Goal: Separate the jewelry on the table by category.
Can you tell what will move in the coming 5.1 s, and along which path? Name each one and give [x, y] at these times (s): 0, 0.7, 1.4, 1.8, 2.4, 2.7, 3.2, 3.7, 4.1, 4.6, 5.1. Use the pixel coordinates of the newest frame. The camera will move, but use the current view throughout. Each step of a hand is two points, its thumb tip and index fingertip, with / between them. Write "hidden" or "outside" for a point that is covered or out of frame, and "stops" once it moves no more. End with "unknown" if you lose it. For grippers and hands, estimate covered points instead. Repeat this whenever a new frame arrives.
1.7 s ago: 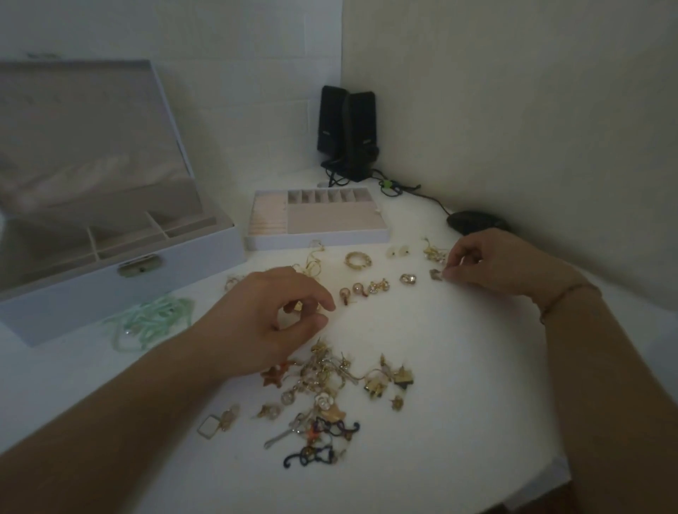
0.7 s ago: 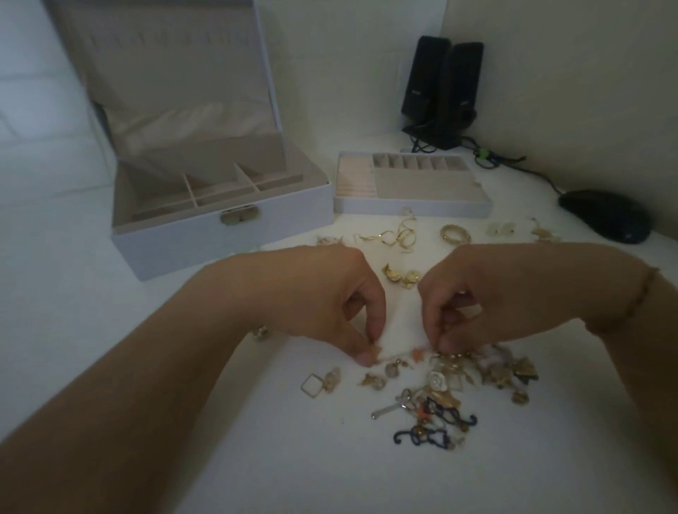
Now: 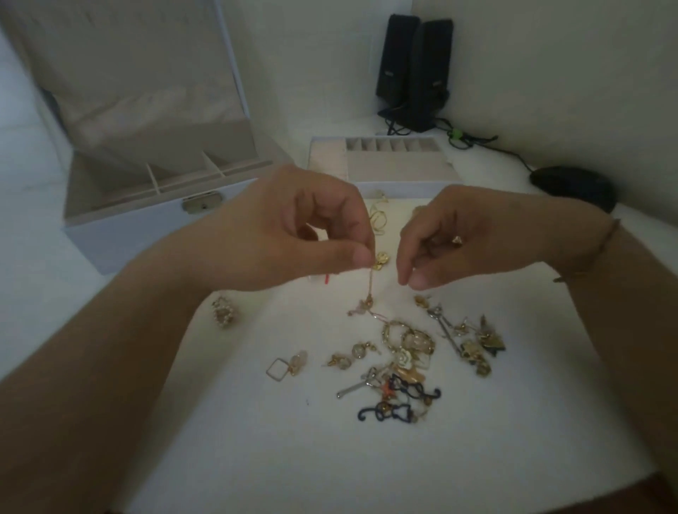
orange star dangle earring: [370, 267] [346, 234] [334, 235] [329, 235] [332, 236] [327, 234] [325, 230] [349, 233] [349, 223] [357, 225] [326, 169]
orange star dangle earring: [400, 382] [400, 382] [400, 382] [400, 380] [388, 374] [385, 368] [394, 357] [391, 220] [362, 209] [362, 221] [325, 164]
thin pink charm earring: [366, 309] [355, 278] [329, 283] [321, 284] [324, 285] [320, 281] [322, 278] [353, 282] [344, 277] [352, 275] [350, 251]
silver key earring: [357, 386] [357, 386] [357, 386] [357, 386] [357, 386] [357, 386] [376, 372] [383, 361] stops
black cat earring: [414, 390] [414, 390] [414, 390] [414, 390] [412, 404] [412, 404] [415, 399] stops
left hand: [378, 257]/[374, 256] [344, 212]/[345, 220] [351, 209]/[347, 219] [353, 209]/[346, 217] [354, 212]/[345, 220] [351, 207]/[342, 217] [347, 208]/[340, 217] [344, 216]/[343, 221] [344, 196]/[343, 212] [354, 195]/[356, 206] [315, 137]/[320, 154]
right hand: [407, 281]/[395, 280] [423, 297]/[410, 296] [410, 377]/[384, 364] [409, 395]/[391, 372] [387, 391]/[368, 358] [381, 376]/[348, 361] [403, 353]/[398, 337] [421, 252]/[361, 223] [373, 198]/[365, 206] [352, 194]/[360, 213] [336, 206]/[315, 225]

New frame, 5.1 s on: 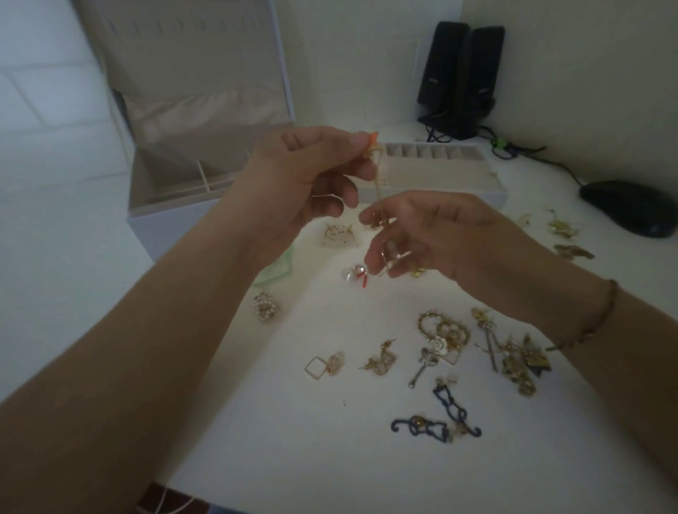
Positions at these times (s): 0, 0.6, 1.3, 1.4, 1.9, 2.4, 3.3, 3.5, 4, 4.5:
orange star dangle earring: [376, 175] [351, 168] [368, 180] [372, 182] [368, 169] [366, 159] [330, 275] [279, 313] [264, 355] hidden
orange star dangle earring: [376, 170] [352, 171] [371, 188] [375, 190] [395, 172] [390, 169] [339, 275] [286, 312] [272, 344] hidden
thin pink charm earring: [396, 257] [396, 226] [414, 226] [416, 227] [429, 227] [433, 231] [410, 231] [408, 234] hidden hidden
left hand: [370, 143]/[373, 160] [349, 139]/[346, 158] [361, 149]/[361, 167] [366, 152]/[366, 170] [355, 148]/[354, 164] [350, 137]/[355, 154] [341, 228]/[338, 246] [298, 289]/[288, 307] [288, 328]/[278, 323] [353, 374]/[363, 361]
right hand: [385, 211]/[361, 229] [406, 234]/[400, 220] [377, 230]/[385, 248] [376, 236]/[382, 255] [426, 197]/[447, 223] [425, 215]/[437, 225] [401, 214]/[401, 224] [399, 223]/[399, 228] [401, 298]/[388, 306] [454, 330]/[449, 345]

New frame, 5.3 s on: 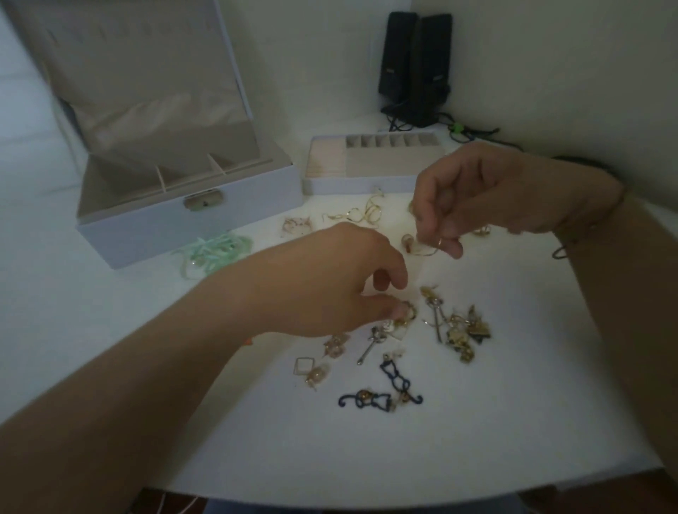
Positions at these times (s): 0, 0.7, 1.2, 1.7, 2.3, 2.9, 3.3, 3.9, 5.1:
thin pink charm earring: [416, 247] [420, 211] [362, 236] [323, 288] [334, 305] [322, 304] [323, 302] [323, 303] [320, 288]
thin pink charm earring: [450, 321] [457, 308] [355, 233] [338, 265] [314, 316] stops
gold beaded hoop earring: [382, 305] [382, 305] [382, 305] [382, 305] [382, 305] [397, 312] [406, 301] [378, 276] [378, 278]
gold beaded hoop earring: [397, 312] [397, 312] [397, 312] [397, 312] [397, 312] [397, 312] [397, 312] [397, 312] [414, 305]
left hand: [411, 305]/[411, 285] [440, 304]/[442, 307] [358, 231]/[351, 232] [321, 308]/[315, 282] [319, 318]/[314, 290] [324, 308]/[313, 300] [329, 293]/[319, 285] [328, 306]/[325, 287] [321, 283]/[320, 283]
right hand: [437, 233]/[427, 235] [429, 201]/[421, 206] [364, 245]/[362, 233] [320, 300]/[318, 283] [371, 283]/[352, 289] [400, 332]/[377, 309] [402, 312]/[392, 292] [373, 277]/[357, 264] [409, 296]/[406, 292]

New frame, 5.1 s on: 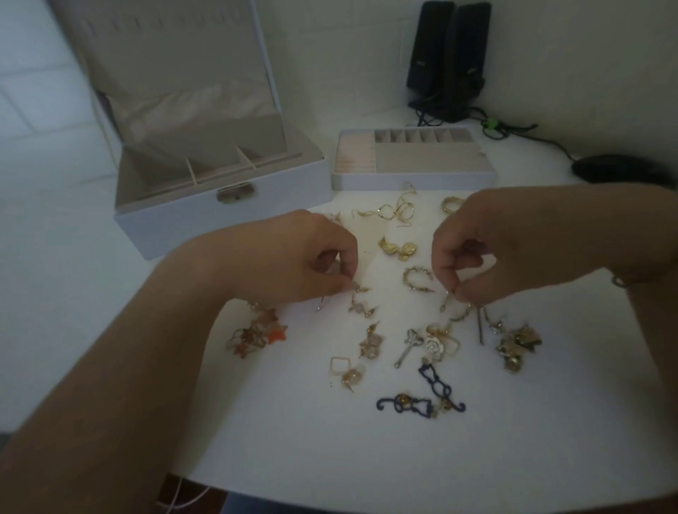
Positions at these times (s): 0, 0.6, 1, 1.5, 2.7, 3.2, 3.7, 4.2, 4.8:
gold beaded hoop earring: [457, 308] [422, 279] stops
gold square earring: [345, 371] [345, 371] [345, 371] [345, 371] [345, 371] [345, 371] [357, 378] [352, 379] [357, 374]
gold square earring: [447, 343] [447, 343] [447, 343] [447, 343] [447, 343] [444, 335] [432, 332] [382, 339] [368, 347]
left hand: [355, 282]/[354, 281] [410, 288]/[422, 269] [406, 270]/[417, 256] [387, 240]/[394, 233] [367, 368]/[385, 319] [369, 393]/[369, 322] [364, 396]/[365, 353] [355, 393]/[351, 372] [356, 382]/[356, 369]
right hand: [451, 299]/[446, 295] [437, 208]/[432, 205] [444, 301]/[448, 291] [395, 300]/[380, 305] [466, 350]/[456, 348] [442, 343]/[451, 334] [431, 324]/[447, 326] [386, 341]/[392, 346] [365, 338]/[368, 348]

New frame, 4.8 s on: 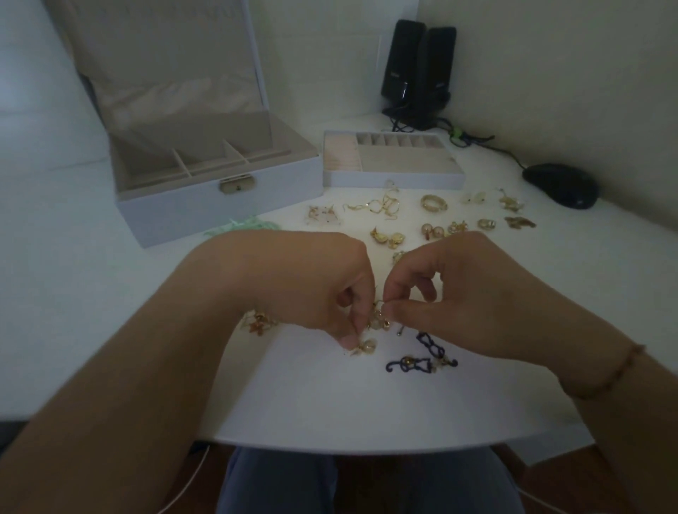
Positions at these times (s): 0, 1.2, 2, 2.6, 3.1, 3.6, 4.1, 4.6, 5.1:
gold square earring: [364, 343] hidden [449, 257] stops
gold square earring: [381, 315] [460, 257] [455, 260] stops
silver key earring: [461, 299] [461, 299] [470, 260] hidden hidden [479, 247] stops
silver key earring: [405, 320] [405, 320] [407, 320] [444, 247] [471, 255] [480, 257] [489, 257] [497, 252] [497, 252]
dark and gold triangle earrings: [497, 306] [497, 306] [497, 306] [497, 306] [497, 306] [497, 306] [497, 306] [493, 304] [511, 312]
round crystal drop earring: hidden [373, 321] [373, 321] [373, 321] [373, 321] [373, 321] [373, 321] [373, 321] [390, 319]
left hand: [366, 348]/[365, 339] [389, 285]/[408, 270] [426, 302]/[433, 292] [443, 241]/[440, 242] [429, 221]/[423, 206] [422, 233]/[418, 226] [409, 242]/[412, 236] [364, 322]/[406, 307] [399, 326]/[403, 306]
right hand: [376, 308]/[381, 315] [459, 239]/[458, 241] [466, 247]/[468, 250] [458, 246]/[445, 256] [488, 240]/[488, 249] [489, 248]/[493, 256] [485, 245]/[490, 253] [490, 296]/[495, 295] [508, 303]/[505, 305]

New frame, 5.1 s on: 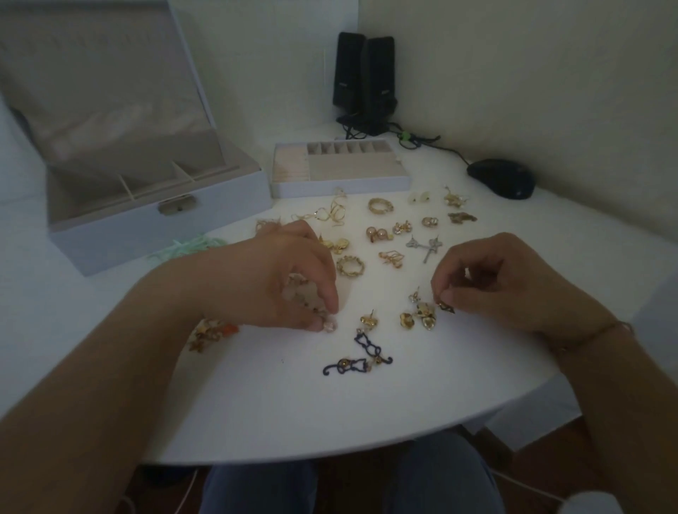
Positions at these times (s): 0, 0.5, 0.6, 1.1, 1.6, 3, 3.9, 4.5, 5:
dark and gold triangle earrings: [445, 305] [457, 267] [459, 260] [469, 230] hidden hidden [474, 242] [474, 242] hidden
gold rose stud earring: [407, 320] [407, 320] [407, 320] [407, 320] [407, 320] [407, 320] [398, 304] [380, 320] hidden
round crystal drop earring: [328, 323] [347, 326] stops
small gold stud earrings: [428, 320] [422, 319] [422, 315] [421, 316] [421, 316] [435, 268] hidden hidden hidden
left hand: [335, 330]/[341, 310] [355, 310]/[364, 291] [356, 311]/[365, 292] [354, 281]/[360, 272] [326, 278]/[351, 270] [333, 307]/[348, 299] [381, 327]/[390, 312] [374, 318]/[369, 304] [305, 297]/[330, 272]
right hand: [440, 297]/[438, 299] [428, 313]/[419, 308] [426, 309]/[420, 304] [472, 224]/[470, 226] [453, 225]/[457, 221] [434, 274]/[430, 269] [392, 311]/[392, 305] [378, 318]/[374, 311] [396, 272]/[402, 269]

